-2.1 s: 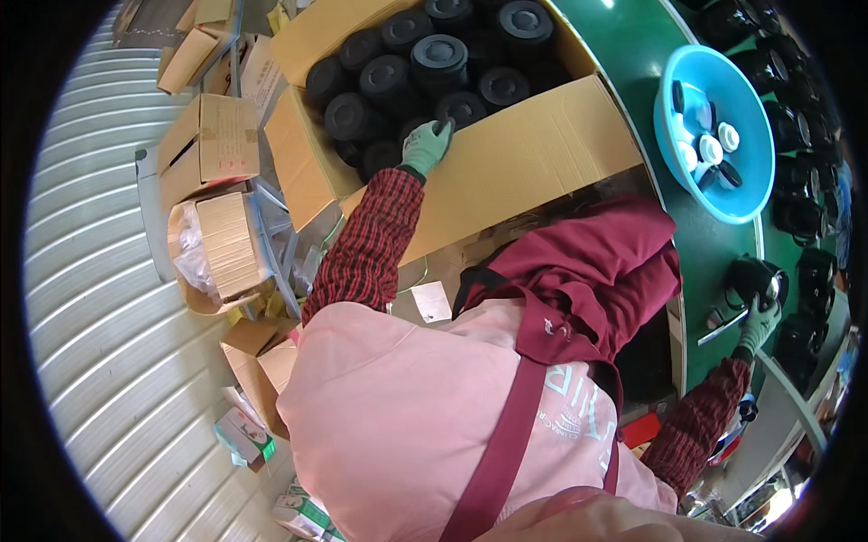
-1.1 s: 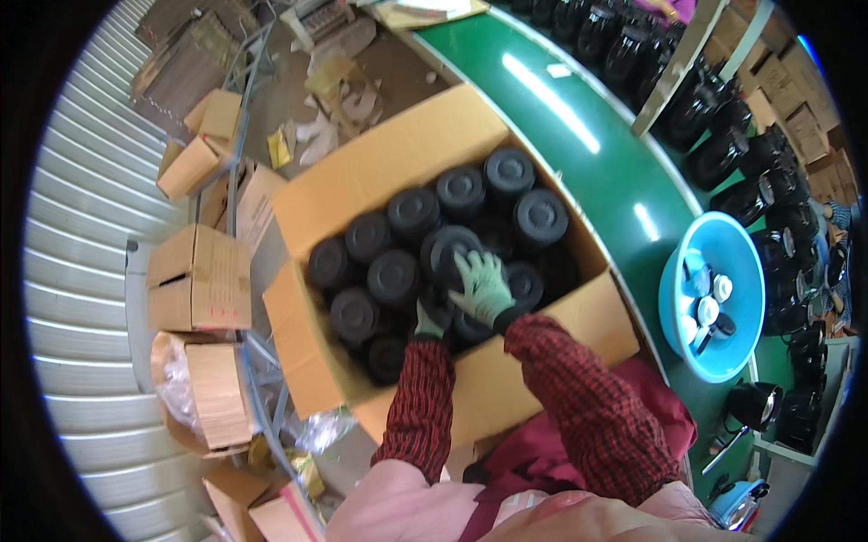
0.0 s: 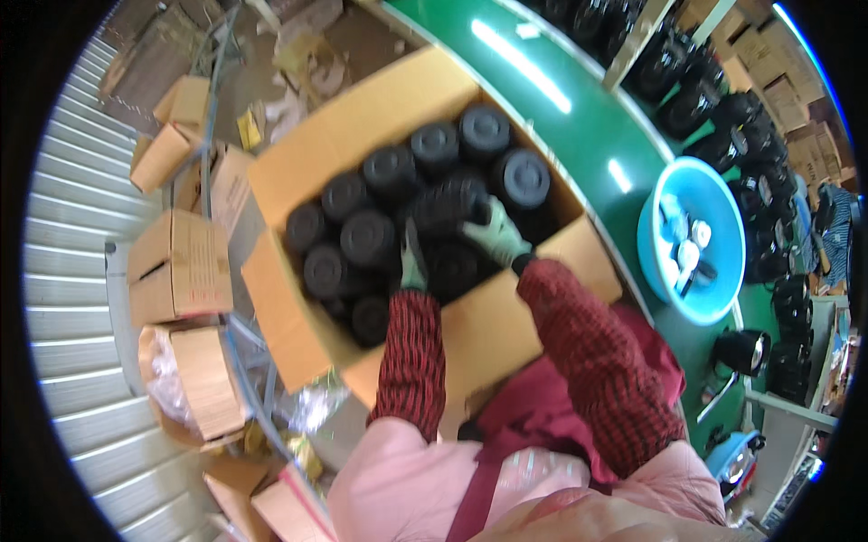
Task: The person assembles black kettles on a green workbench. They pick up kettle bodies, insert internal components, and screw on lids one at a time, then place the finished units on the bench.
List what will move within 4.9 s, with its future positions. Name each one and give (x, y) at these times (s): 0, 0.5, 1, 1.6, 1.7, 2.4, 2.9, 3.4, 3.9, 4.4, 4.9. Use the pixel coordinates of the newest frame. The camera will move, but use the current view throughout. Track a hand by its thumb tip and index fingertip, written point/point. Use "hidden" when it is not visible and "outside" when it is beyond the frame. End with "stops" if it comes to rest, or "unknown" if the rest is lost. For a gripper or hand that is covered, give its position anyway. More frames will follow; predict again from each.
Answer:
glossy black kettle body: (742, 351) (742, 351) (742, 351) (742, 351) (742, 351) (748, 340) (743, 343) (684, 409) (643, 412) (599, 381) (636, 388)
stack of black round bases: (445, 210) (431, 230) (679, 378) (705, 321) (708, 317) stops
black round base cap: (472, 201) (503, 235) (699, 433) (730, 332) (731, 325) (741, 318) (741, 318) (741, 318) (741, 318) (728, 309) (721, 434)
light blue plastic basin: (693, 240) (693, 240) (693, 240) (693, 240) (697, 241) (696, 205) (673, 198) stops
left hand: (412, 229)/(410, 215) (411, 255)/(392, 245) (650, 367)/(652, 328) (697, 302)/(687, 309) (703, 302)/(699, 305) (707, 293)/(703, 277) (639, 260)/(652, 239) (651, 417)/(676, 403) (628, 420)/(645, 399) (603, 418)/(618, 392) (644, 422)/(665, 393)
right hand: (457, 229)/(478, 197) (488, 266)/(516, 227) (684, 425)/(722, 424) (710, 347)/(736, 332) (712, 339)/(736, 323) (741, 341)/(761, 340) (734, 354)/(749, 347) (691, 468)/(718, 454) (697, 446)/(702, 434) (709, 311)/(739, 283) (688, 460)/(744, 414)

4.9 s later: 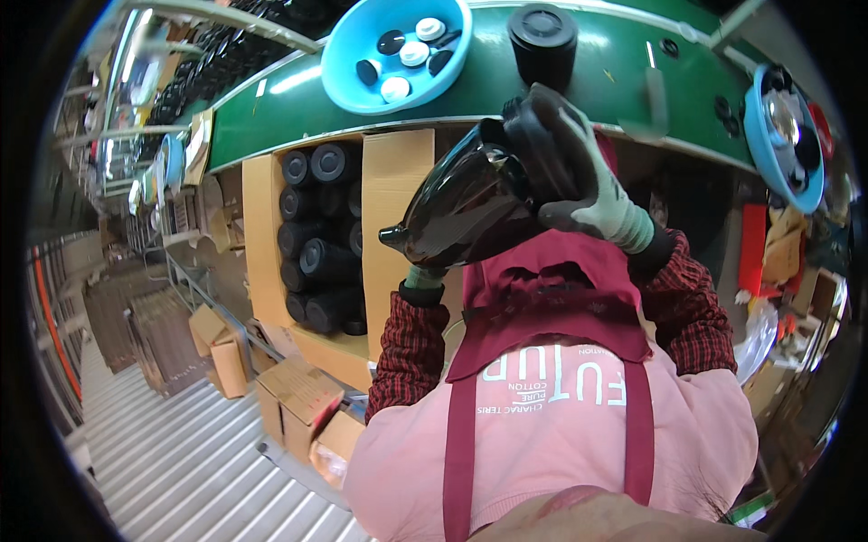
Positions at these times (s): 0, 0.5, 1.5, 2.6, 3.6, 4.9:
glossy black kettle body: (468, 196) (497, 201) (532, 225) (530, 219) (584, 231) (583, 261)
black round base cap: (549, 145) (581, 177) (619, 209) (617, 206) hidden hidden
left hand: (488, 217)/(486, 174) (437, 221)/(435, 193) (483, 216)/(477, 174) (456, 233)/(465, 202) (596, 291)/(576, 259) (577, 327)/(585, 300)
right hand: (539, 213)/(544, 95) (586, 186)/(564, 135) (609, 200)/(594, 153) (612, 211)/(603, 160) (571, 237)/(574, 188) (585, 242)/(592, 196)

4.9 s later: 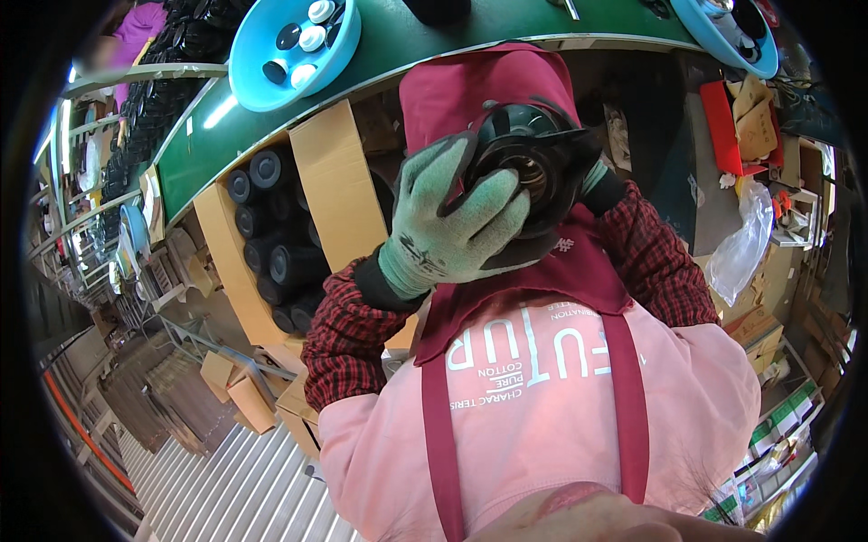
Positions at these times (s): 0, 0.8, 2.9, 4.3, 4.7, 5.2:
glossy black kettle body: (526, 169) (492, 139) (492, 105) (510, 132) (490, 146) (483, 139)
black round base cap: hidden (489, 109) (490, 90) (507, 128) (488, 142) (480, 130)
metal T-handle wrench: (570, 8) outside (452, 27) (500, 100) (494, 112) (491, 98)
left hand: (532, 236)/(522, 196) (510, 160)/(458, 86) (456, 54)/(448, 34) (488, 131)/(487, 101) (482, 127)/(503, 110) (482, 101)/(504, 88)
right hand: (524, 150)/(516, 102) outside (501, 86)/(485, 43) (527, 122)/(538, 111) (518, 163)/(500, 153) (477, 116)/(484, 128)

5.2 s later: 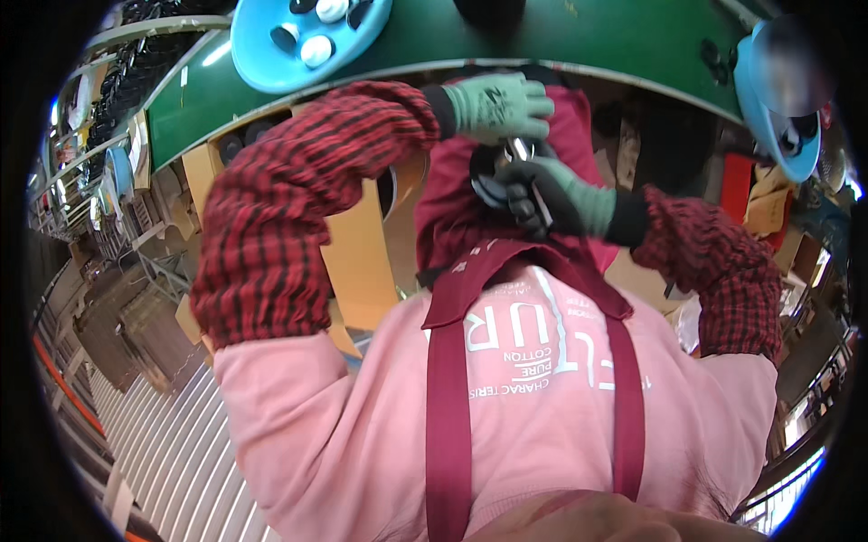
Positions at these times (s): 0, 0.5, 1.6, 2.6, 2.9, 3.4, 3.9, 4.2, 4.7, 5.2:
glossy black kettle body: (502, 183) (506, 188) (491, 181) (513, 186) (477, 150) (460, 169) (491, 197) (494, 199) (503, 190) (494, 204)
black round base cap: (500, 173) (503, 169) (487, 167) (516, 159) (400, 128) hidden hidden hidden hidden hidden
metal T-handle wrench: (526, 173) (520, 173) (500, 156) (624, 59) stops
left hand: (509, 141)/(537, 134) (475, 151)/(465, 144) (459, 151)/(471, 123) (512, 215)/(501, 145) (414, 157)/(421, 119) (481, 217)/(453, 156) (474, 218)/(464, 170) (450, 204)/(448, 176) (475, 247)/(494, 221) (450, 244)/(440, 227)
right hand: (504, 174)/(509, 188) (482, 110)/(460, 93) (482, 115)/(497, 114) (603, 88)/(614, 69) (555, 194)/(552, 140) (534, 210)/(522, 161) (564, 260)/(562, 229) (563, 271)/(569, 235) (543, 246)/(550, 220) (529, 253)/(533, 227)

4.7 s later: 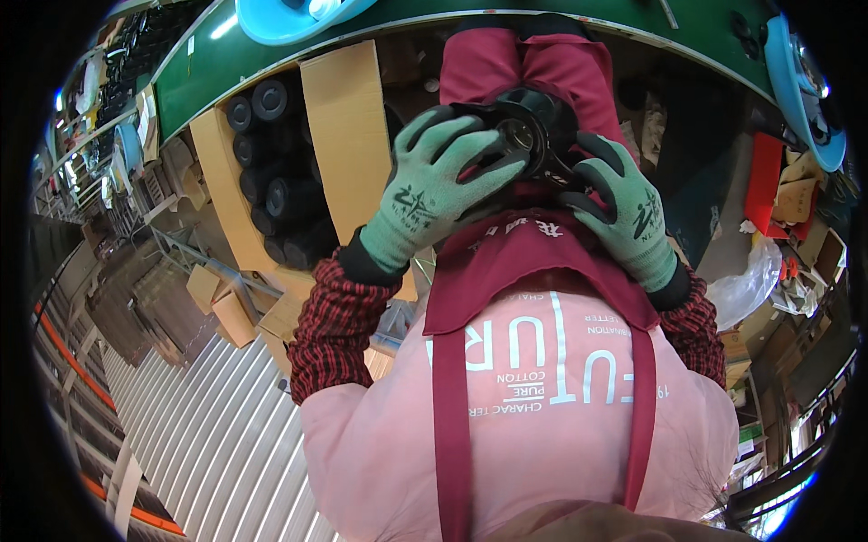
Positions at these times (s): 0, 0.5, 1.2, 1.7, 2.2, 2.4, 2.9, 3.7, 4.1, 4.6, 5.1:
glossy black kettle body: (526, 133) (516, 153) (515, 145) (516, 148) (567, 69) outside outside (595, 2) outside (621, 6) (633, 5)
left hand: (492, 196)/(515, 165) (464, 194)/(453, 173) (462, 157)/(434, 126) (338, 114)/(330, 106) outside outside outside outside outside outside outside
right hand: (570, 201)/(579, 172) (553, 210)/(559, 181) (551, 199)/(563, 171) (554, 200)/(565, 173) (621, 120)/(628, 98) (631, 43)/(647, 27) (605, 16)/(633, 6) (611, 15)/(637, 2) (612, 17)/(639, 2) (616, 12)/(640, 1) (620, 14)/(646, 2)

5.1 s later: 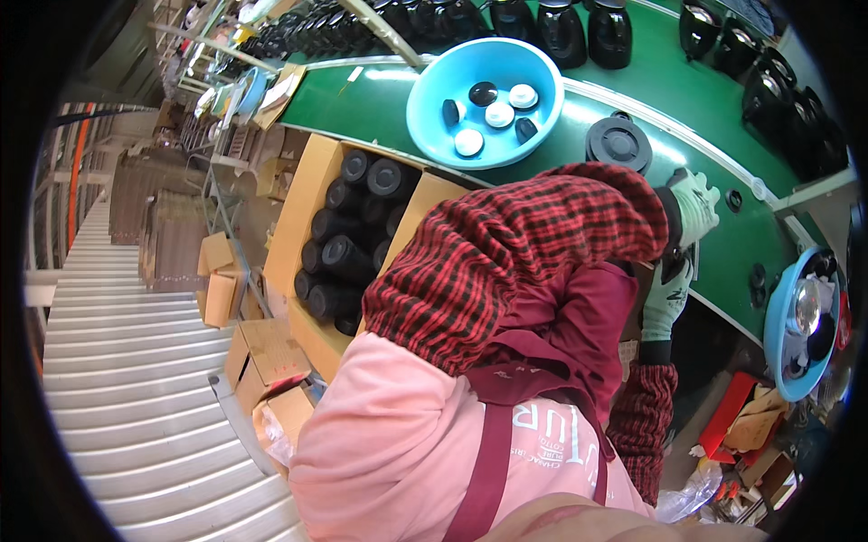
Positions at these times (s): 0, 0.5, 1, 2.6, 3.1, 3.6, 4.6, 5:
glossy black kettle body: (674, 251) (666, 232) (670, 242) (669, 242) (671, 59) (632, 57) stops
black and white kettle lid: (689, 210) (681, 206) (690, 214) (685, 252) (681, 34) (634, 20) (634, 20) hidden
glossy black kettle body: (764, 102) (764, 102) (764, 102) (764, 102) (764, 102) (748, 81) (572, 295) (507, 321)
left hand: (678, 246)/(701, 216) (682, 232)/(684, 190) (690, 239)/(704, 228) (676, 309)/(695, 299) (505, 184)/(489, 161) (502, 188)/(491, 173) (545, 329)/(572, 297) (487, 313)/(502, 287)
right hand: (658, 259)/(682, 252) (655, 255)/(681, 246) (660, 256)/(685, 250) (685, 292)/(691, 282) (667, 76)/(676, 76) (730, 61)/(750, 50) (611, 369)/(628, 345) (555, 364)/(563, 335)

